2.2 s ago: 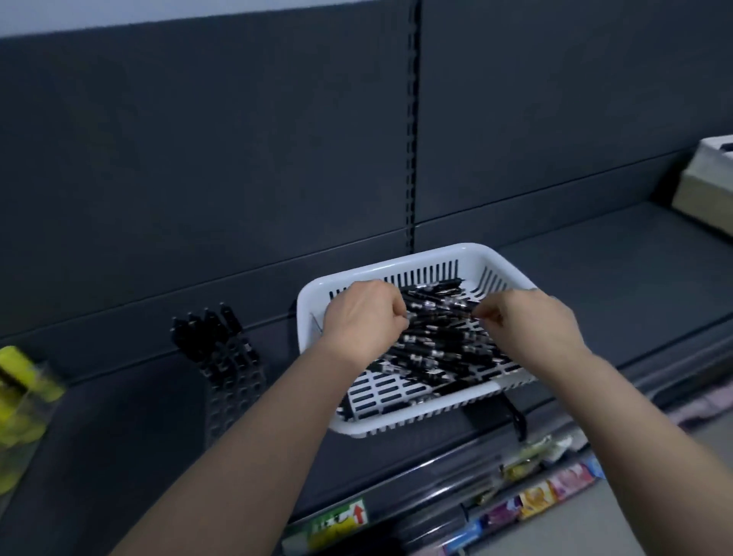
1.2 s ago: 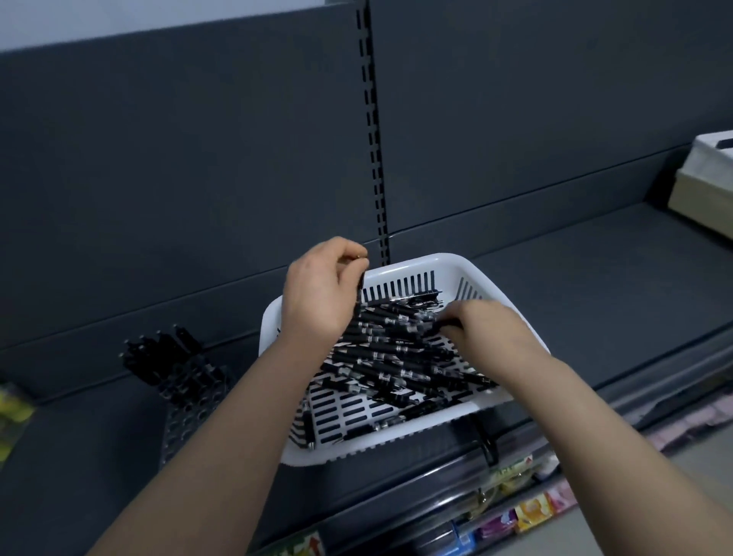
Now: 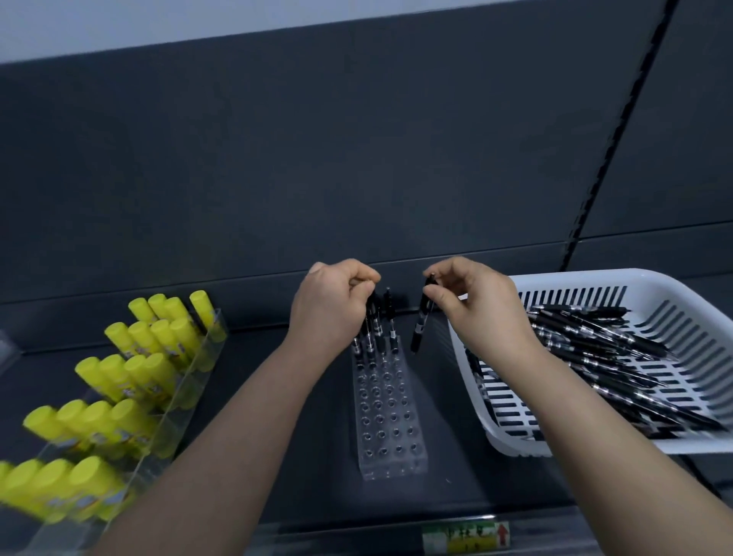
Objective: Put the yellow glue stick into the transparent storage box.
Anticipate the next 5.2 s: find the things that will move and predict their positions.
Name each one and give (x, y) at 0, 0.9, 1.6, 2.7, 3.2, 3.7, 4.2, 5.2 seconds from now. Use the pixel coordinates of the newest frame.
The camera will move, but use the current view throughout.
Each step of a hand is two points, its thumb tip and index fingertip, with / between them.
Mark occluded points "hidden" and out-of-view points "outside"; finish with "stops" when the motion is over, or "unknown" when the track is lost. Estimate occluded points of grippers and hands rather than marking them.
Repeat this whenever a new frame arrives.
black gel pen: (374, 322) (348, 324) (346, 330) hidden hidden hidden hidden hidden
black gel pen: (421, 315) (390, 314) (391, 312) hidden hidden hidden hidden hidden
black gel pen: hidden hidden hidden hidden (597, 412) (602, 317) (451, 293) (355, 343)
black gel pen: hidden hidden hidden hidden hidden (644, 404) (559, 282) (414, 328)
left hand: (368, 277)/(379, 273) (333, 291)/(341, 279) (316, 308)/(320, 294) (429, 295)/(439, 282) (597, 409)/(600, 397) (602, 320)/(619, 298) (427, 246)/(437, 219) (354, 326)/(348, 321)
right hand: (428, 285)/(425, 278) (390, 282)/(392, 269) (393, 281)/(394, 268) (507, 323)/(501, 319) (678, 363)/(659, 357) (709, 405)/(689, 401) (583, 287)/(594, 277) (407, 309)/(413, 292)

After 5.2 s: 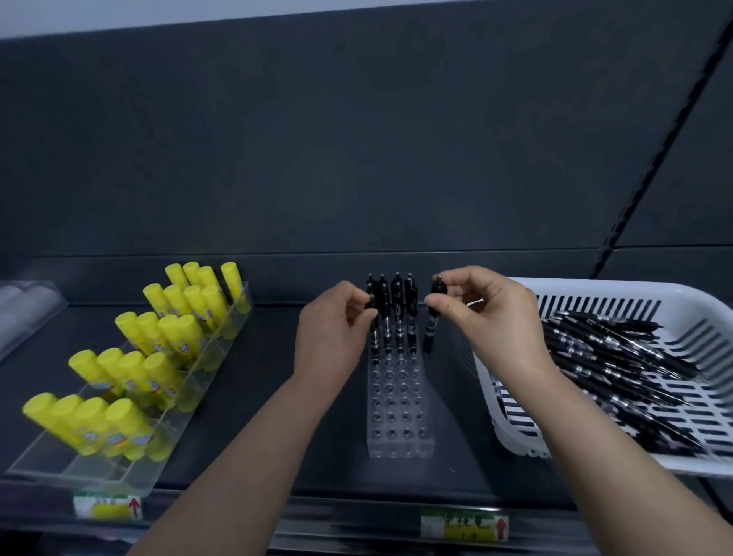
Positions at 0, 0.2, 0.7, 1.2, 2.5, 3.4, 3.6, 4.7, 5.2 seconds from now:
black gel pen: (433, 314) (409, 311) (376, 311) (381, 324) hidden hidden hidden hidden hidden
black gel pen: hidden hidden hidden hidden (617, 377) (414, 308) (399, 310) (386, 321) (376, 323)
black gel pen: hidden hidden hidden hidden (652, 421) (492, 313) (462, 318) (423, 311) (411, 324)
left hand: (374, 308)/(369, 302) (371, 311)/(365, 300) (329, 328)/(334, 315) (346, 317)/(354, 309) (612, 380)/(617, 371) (411, 278)/(416, 260) (403, 279)/(405, 261) (396, 290)/(397, 266) (377, 296)/(379, 287)
right hand: (428, 295)/(435, 279) (405, 289)/(414, 274) (370, 286)/(379, 279) (375, 318)/(393, 289) (686, 426)/(683, 416) (508, 288)/(507, 274) (473, 294)/(468, 281) (430, 291)/(430, 275) (421, 325)/(426, 304)

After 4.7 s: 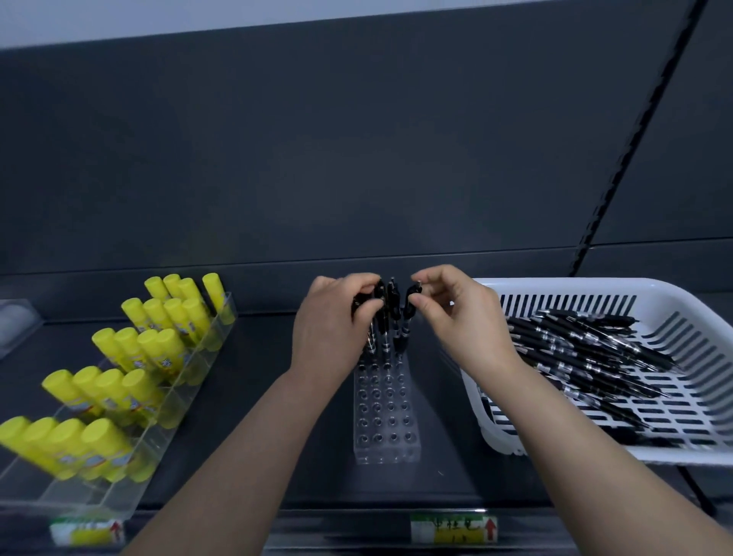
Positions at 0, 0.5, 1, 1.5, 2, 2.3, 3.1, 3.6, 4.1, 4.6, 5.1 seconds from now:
black gel pen: (407, 315) (396, 328) hidden hidden hidden hidden hidden hidden hidden hidden hidden
black gel pen: hidden hidden hidden hidden (633, 359) (586, 313) (365, 327) (360, 342) (358, 342) (355, 343) hidden
black gel pen: hidden hidden hidden hidden hidden (590, 375) (450, 326) (421, 335) (374, 329) (369, 341) hidden
left hand: (379, 296)/(379, 272) (361, 303)/(363, 293) (409, 294)/(414, 292) (594, 382)/(598, 378) (642, 359)/(637, 353) (583, 304)/(599, 277) (359, 285)/(355, 267) (362, 320)/(360, 305) (366, 325)/(357, 315) (324, 340)/(330, 324) (415, 316)/(431, 311)
right hand: (413, 295)/(412, 280) (406, 330)/(410, 308) (469, 330)/(460, 324) (683, 373)/(663, 363) (672, 378)/(653, 366) (631, 383)/(619, 371) (464, 293)/(471, 279) (427, 312)/(434, 293) (375, 306)/(379, 293) (360, 327)/(368, 302) (479, 326)/(474, 317)

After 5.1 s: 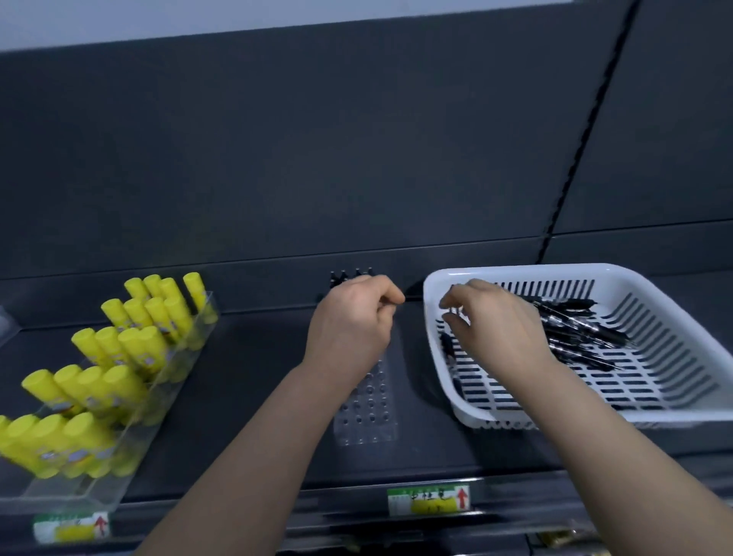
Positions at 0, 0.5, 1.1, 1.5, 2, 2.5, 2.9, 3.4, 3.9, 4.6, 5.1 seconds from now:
black gel pen: hidden hidden (548, 311) (511, 295) (421, 285) (358, 309) (358, 318) (360, 326) (349, 331) hidden hidden
black gel pen: hidden hidden hidden (521, 360) (487, 302) (410, 314) (399, 316) (388, 312) (373, 327) hidden hidden
left hand: (386, 301)/(400, 297) (524, 347)/(528, 343) (550, 311)/(549, 313) (513, 285)/(515, 284) (418, 243)/(418, 226) (359, 276)/(359, 261) (366, 292)/(361, 282) (362, 312)/(356, 299) (335, 295)/(324, 271) (511, 312)/(517, 301) (606, 366)/(599, 357)
right hand: (447, 310)/(442, 302) (627, 333)/(610, 326) (595, 336)/(578, 332) (570, 359)/(561, 341) (497, 274)/(487, 260) (418, 292)/(413, 279) (406, 296)/(401, 283) (395, 290)/(391, 277) (371, 311)/(377, 290) (619, 342)/(604, 338) (664, 336)/(640, 324)

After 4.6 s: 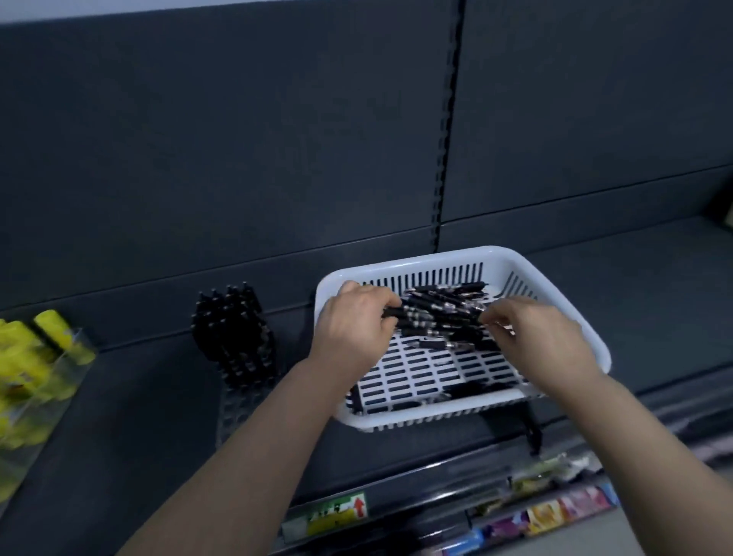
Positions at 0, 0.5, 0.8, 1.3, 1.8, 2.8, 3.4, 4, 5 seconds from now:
black gel pen: hidden (492, 353) (422, 293) (379, 310) (320, 309) (199, 363) (201, 370) (201, 370) hidden
black gel pen: hidden hidden hidden (434, 328) (397, 295) (234, 343) (211, 351) (213, 368) hidden
left hand: (392, 309)/(399, 296) (491, 346)/(486, 338) (425, 283)/(425, 282) (377, 273)/(378, 263) (316, 269)/(313, 250) (193, 333)/(190, 322) (194, 364)/(181, 338) (170, 348)/(178, 337) (364, 338)/(365, 324)
right hand: (493, 324)/(481, 321) (530, 313)/(511, 304) (489, 313)/(473, 307) (459, 335)/(460, 325) (404, 280)/(399, 268) (242, 324)/(229, 308) (212, 331)/(210, 312) (227, 358)/(237, 337) (487, 387)/(489, 375)

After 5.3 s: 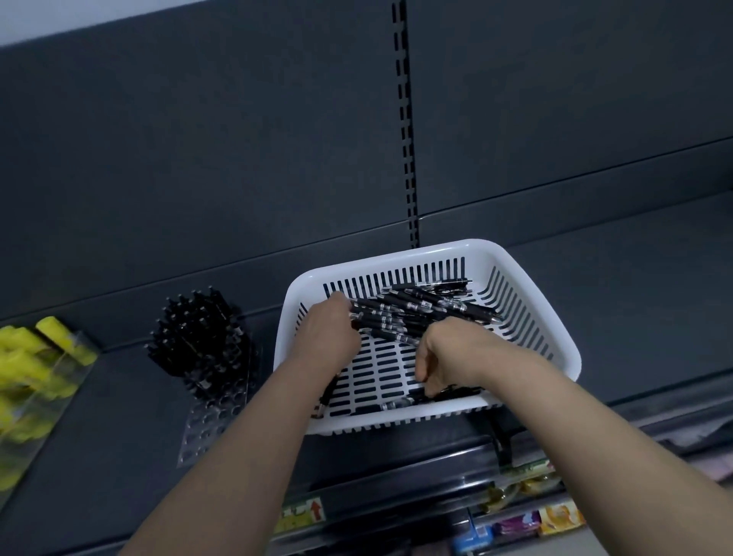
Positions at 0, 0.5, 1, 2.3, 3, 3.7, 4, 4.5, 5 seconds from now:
black gel pen: (333, 378) (332, 329) (232, 304) (159, 349) (185, 360) (179, 369) (179, 369) hidden hidden
black gel pen: (412, 399) (369, 357) (296, 311) (219, 360) (210, 363) (188, 361) (192, 364) (202, 367) hidden
left hand: (344, 329)/(347, 311) (317, 305)/(327, 284) (209, 282)/(214, 257) (160, 333)/(141, 296) (182, 335)/(180, 310) (143, 332)/(138, 304) (127, 340)/(126, 312) (139, 332)/(149, 308) (349, 317)/(363, 306)
right hand: (424, 396)/(419, 381) (394, 337)/(393, 331) (301, 283)/(295, 263) (220, 333)/(217, 316) (207, 338)/(205, 322) (188, 335)/(181, 323) (189, 346)/(186, 328) (197, 362)/(211, 331) (446, 320)/(436, 311)

